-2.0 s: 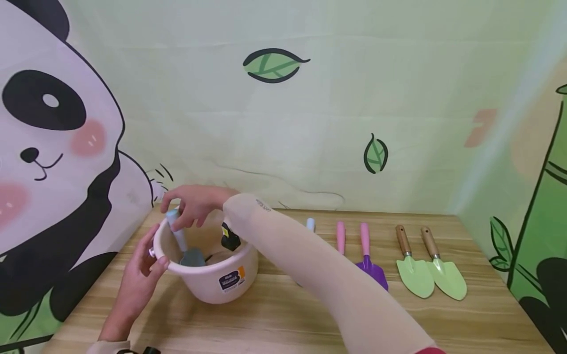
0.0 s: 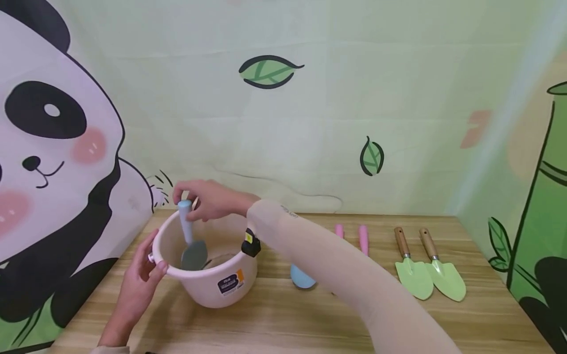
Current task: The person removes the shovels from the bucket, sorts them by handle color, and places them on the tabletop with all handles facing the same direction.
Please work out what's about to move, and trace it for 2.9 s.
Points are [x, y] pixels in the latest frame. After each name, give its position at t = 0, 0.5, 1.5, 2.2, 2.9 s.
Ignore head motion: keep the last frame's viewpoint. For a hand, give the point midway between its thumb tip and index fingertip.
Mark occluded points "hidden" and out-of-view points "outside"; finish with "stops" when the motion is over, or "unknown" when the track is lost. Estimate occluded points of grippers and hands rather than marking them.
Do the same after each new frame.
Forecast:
light blue toy shovel: [190, 239] [204, 221] [223, 199] [243, 174] [273, 159]
right hand: [186, 210] [201, 190] [222, 164] [244, 141] [272, 127]

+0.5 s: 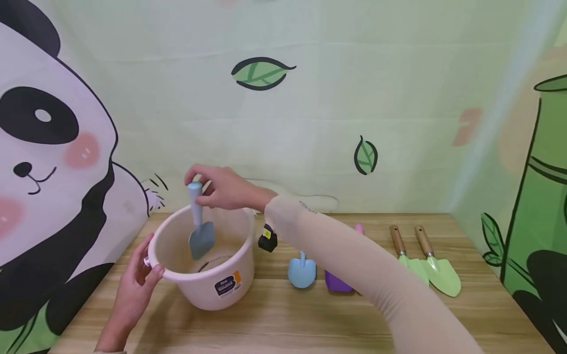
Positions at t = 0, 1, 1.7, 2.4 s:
light blue toy shovel: [199, 223] [218, 200] [237, 176] [267, 160]
right hand: [195, 193] [216, 166] [237, 143] [265, 128]

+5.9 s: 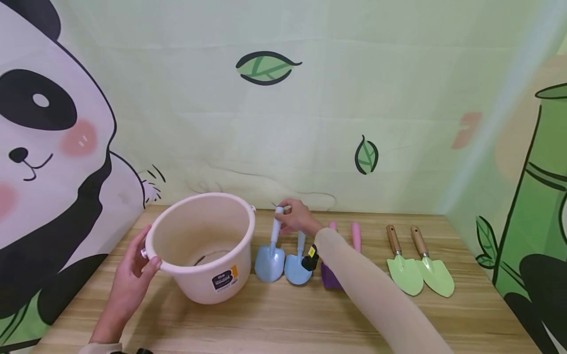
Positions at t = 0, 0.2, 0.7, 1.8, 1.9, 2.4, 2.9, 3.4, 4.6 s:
left hand: [165, 236] [164, 236] [163, 237] [164, 237] [164, 236] [164, 236] [165, 236] [155, 223] [183, 205]
right hand: [274, 210] [274, 211] [274, 214] [277, 218] [277, 218] [277, 219] [278, 214] [279, 199] [321, 198]

